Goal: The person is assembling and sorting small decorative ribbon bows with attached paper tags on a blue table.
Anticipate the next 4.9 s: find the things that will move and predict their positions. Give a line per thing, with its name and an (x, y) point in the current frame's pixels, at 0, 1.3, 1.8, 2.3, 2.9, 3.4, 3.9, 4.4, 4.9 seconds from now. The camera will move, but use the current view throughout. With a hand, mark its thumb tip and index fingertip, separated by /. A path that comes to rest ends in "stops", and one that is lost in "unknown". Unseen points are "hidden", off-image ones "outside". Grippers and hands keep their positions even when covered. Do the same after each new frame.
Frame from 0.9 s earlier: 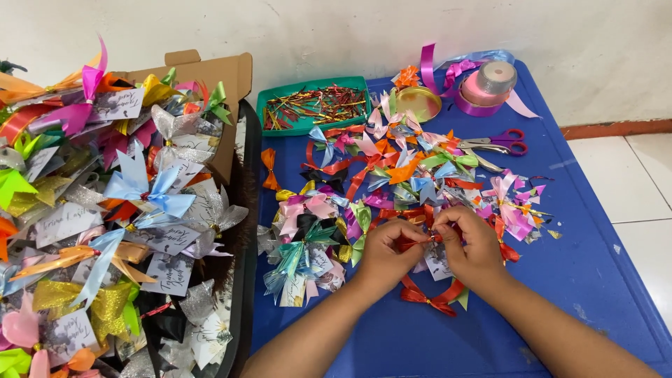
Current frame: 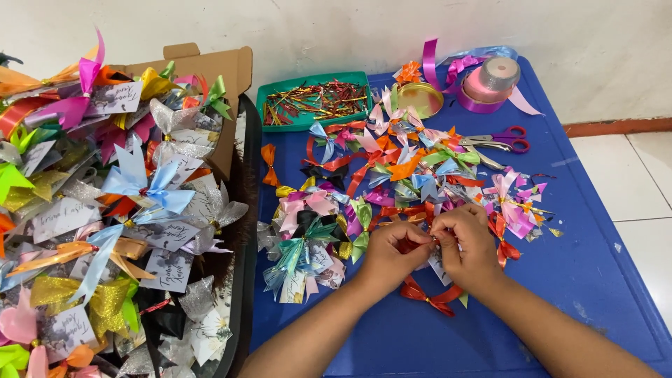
red ribbon bow with paper tag: (434, 245) (425, 224) (424, 227) (421, 227) (423, 229) stops
left hand: (428, 247)/(428, 244) (415, 234)/(411, 231) (417, 228)/(416, 227) (418, 229)/(409, 222) (419, 230)/(403, 205) (428, 240)/(404, 203) (420, 239)/(401, 199) (421, 241)/(408, 203) (426, 242)/(411, 204)
right hand: (437, 225)/(433, 233) (437, 220)/(436, 220) (425, 236)/(424, 238) (424, 232)/(423, 234) (422, 236)/(434, 190) (432, 227)/(433, 217) (435, 232)/(428, 226) (438, 239)/(433, 233) (439, 242)/(436, 221)

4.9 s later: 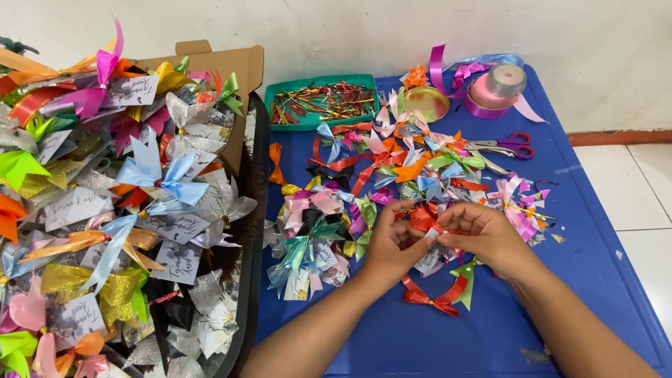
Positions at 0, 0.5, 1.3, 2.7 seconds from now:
left hand: (429, 242)/(415, 204) (424, 237)/(408, 201) (427, 238)/(405, 198) (420, 226)/(410, 201)

